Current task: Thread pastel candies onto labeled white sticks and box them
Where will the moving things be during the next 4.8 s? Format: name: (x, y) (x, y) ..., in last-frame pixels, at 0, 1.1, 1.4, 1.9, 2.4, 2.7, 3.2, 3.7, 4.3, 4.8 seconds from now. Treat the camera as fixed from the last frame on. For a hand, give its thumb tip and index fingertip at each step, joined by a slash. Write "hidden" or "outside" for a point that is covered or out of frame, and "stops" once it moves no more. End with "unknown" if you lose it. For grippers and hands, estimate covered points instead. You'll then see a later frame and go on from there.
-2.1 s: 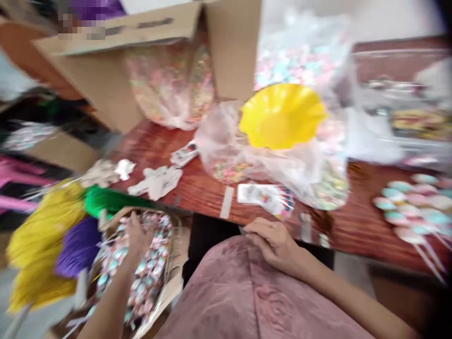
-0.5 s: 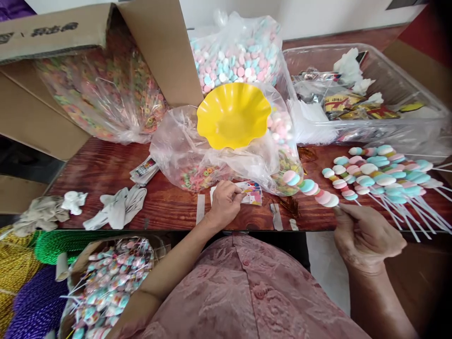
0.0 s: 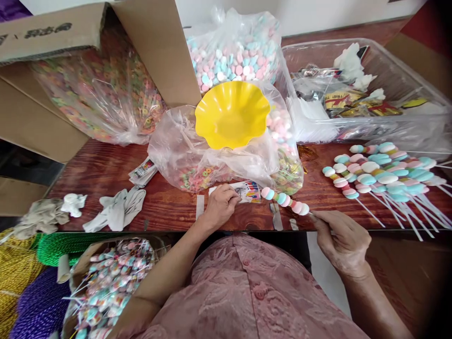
pastel candy skewer: (285, 200) (264, 208) (258, 212) (250, 212) (246, 209) (237, 214) (255, 196) (248, 209) (229, 240) (243, 227)
clear printed candy wrapper: (242, 192) (247, 207) (251, 212) (248, 211) (248, 209) (239, 213) (256, 196) (248, 209) (230, 239) (244, 226)
left hand: (237, 197)/(238, 202) (249, 212)/(250, 201) (257, 220)/(249, 213) (254, 220)/(246, 211) (264, 228)/(255, 211) (250, 204)/(246, 208) (255, 189)/(253, 191) (255, 199)/(255, 209) (249, 226)/(250, 231) (245, 213)/(240, 219)
right hand: (313, 217)/(309, 217) (303, 216)/(292, 217) (294, 218)/(280, 219) (277, 215)/(272, 221) (270, 200)/(263, 207) (264, 195)/(252, 200) (250, 203)/(250, 200) (257, 195)/(251, 195) (263, 216)/(246, 219) (253, 207)/(240, 206)

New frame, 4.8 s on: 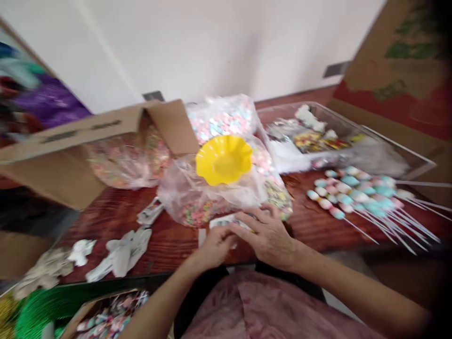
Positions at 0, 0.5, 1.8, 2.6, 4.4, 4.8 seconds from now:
pastel candy skewer: (242, 256) (254, 245) (230, 246) (229, 281) hidden hidden
clear printed candy wrapper: (244, 256) (257, 243) (230, 246) (229, 281) hidden hidden
left hand: (241, 240)/(239, 248) (257, 245)/(255, 260) (235, 233)/(234, 248) (246, 286)/(248, 284) (145, 273)/(148, 282) (241, 233)/(244, 232)
right hand: (247, 234)/(236, 234) (286, 224)/(281, 226) (244, 240)/(242, 227) (254, 276)/(244, 277) (261, 241)/(255, 241) (355, 228)/(353, 226)

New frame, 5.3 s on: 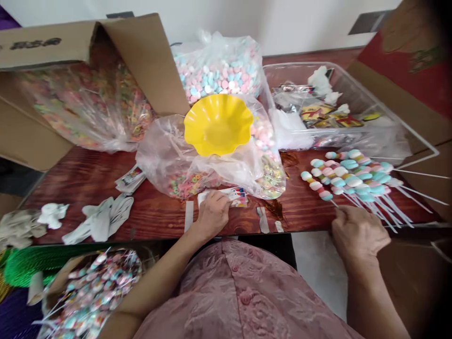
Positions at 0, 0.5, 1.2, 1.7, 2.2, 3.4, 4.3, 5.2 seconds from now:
pastel candy skewer: (316, 186) (287, 192) (263, 200) (260, 206) (247, 212) (244, 207) (241, 206) (231, 207)
clear printed candy wrapper: (227, 198) (228, 199) (229, 199) (230, 199) (234, 201) (237, 206) (239, 208) (234, 207)
left hand: (228, 201)/(230, 205) (219, 201)/(220, 207) (222, 204)/(218, 208) (223, 205)/(221, 207) (226, 207)/(225, 208) (224, 208)/(222, 211) (235, 210)/(230, 204) (231, 224)/(229, 199)
right hand: (341, 208)/(339, 211) (314, 213)/(316, 213) (292, 212)/(291, 212) (291, 219)/(290, 220) (281, 218)/(272, 216) (278, 219)/(266, 215) (273, 216)/(263, 211) (261, 211)/(249, 210)

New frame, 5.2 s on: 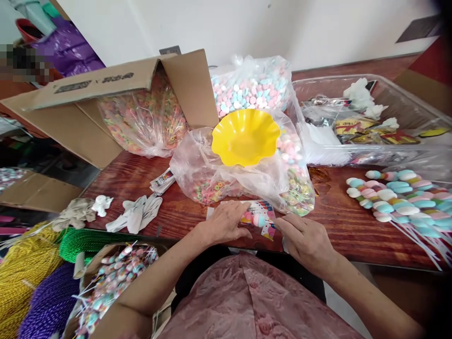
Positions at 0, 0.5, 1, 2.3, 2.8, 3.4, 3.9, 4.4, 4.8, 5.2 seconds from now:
pastel candy skewer: (254, 218) (248, 225) (239, 234) (235, 252) (233, 245) (239, 232) (240, 243) (257, 227) (248, 230) (248, 232)
clear printed candy wrapper: (256, 218) (249, 225) (239, 234) (235, 252) (233, 245) (237, 244) (240, 243) (257, 227) (248, 230) (248, 232)
left hand: (252, 236)/(251, 210) (259, 237)/(259, 228) (255, 217)/(252, 220) (255, 240)/(250, 248) (250, 237)/(244, 243) (245, 233)/(243, 243) (253, 228)/(253, 228) (258, 218)/(266, 223) (254, 219)/(257, 224) (257, 221)/(257, 227)
right hand: (288, 228)/(274, 224) (260, 228)/(256, 232) (264, 215)/(252, 211) (263, 236)/(251, 234) (260, 236)/(247, 228) (291, 225)/(289, 226) (289, 221)/(289, 226) (265, 222)/(254, 219) (258, 221)/(253, 214) (256, 228)/(260, 229)

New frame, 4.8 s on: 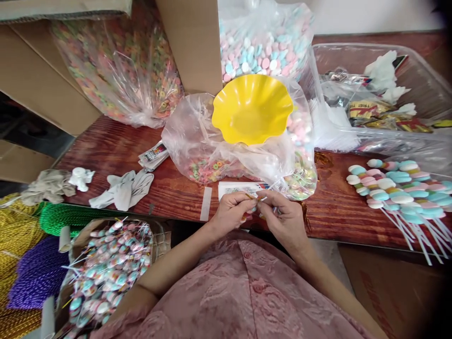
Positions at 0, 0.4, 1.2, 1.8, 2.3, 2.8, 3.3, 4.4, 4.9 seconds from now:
pastel candy skewer: (249, 213) (249, 214) (235, 245) (229, 249) (238, 201) (238, 186) (239, 187) (228, 212) hidden
clear printed candy wrapper: (249, 213) (249, 214) (235, 245) (229, 249) (238, 201) (238, 186) (239, 187) (228, 212) hidden
left hand: (257, 202)/(259, 207) (261, 204)/(259, 209) (261, 264)/(254, 253) (233, 270)/(275, 253) (244, 212)/(243, 201) (244, 195)/(248, 199) (241, 225)/(253, 209) (231, 205)/(239, 200) (128, 253)/(139, 246)
right hand: (260, 203)/(256, 197) (258, 211)/(261, 212) (275, 258)/(258, 258) (261, 264)/(253, 260) (265, 225)/(259, 230) (253, 210)/(257, 218) (250, 211)/(239, 215) (235, 207)/(236, 214) (242, 222)/(239, 220)

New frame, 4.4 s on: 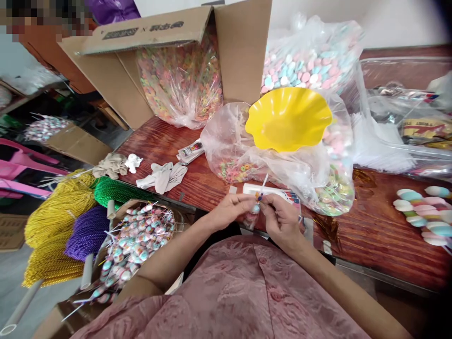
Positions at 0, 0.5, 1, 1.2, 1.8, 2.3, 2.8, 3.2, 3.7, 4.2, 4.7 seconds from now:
pastel candy skewer: hidden hidden (424, 217) (424, 217) (424, 217) (402, 207) (424, 240) (412, 236) outside outside outside
left hand: (260, 202)/(266, 201) (160, 228)/(168, 225) (273, 213)/(278, 213) (276, 206)/(281, 205) (273, 204)/(279, 205) (274, 209)/(277, 207) (274, 200)/(272, 205) (278, 204)/(279, 207) (276, 201)/(273, 207) stops
right hand: (263, 205)/(263, 212) (266, 223)/(263, 221) (352, 240)/(343, 233) (441, 266)/(429, 258) outside outside outside outside outside outside outside

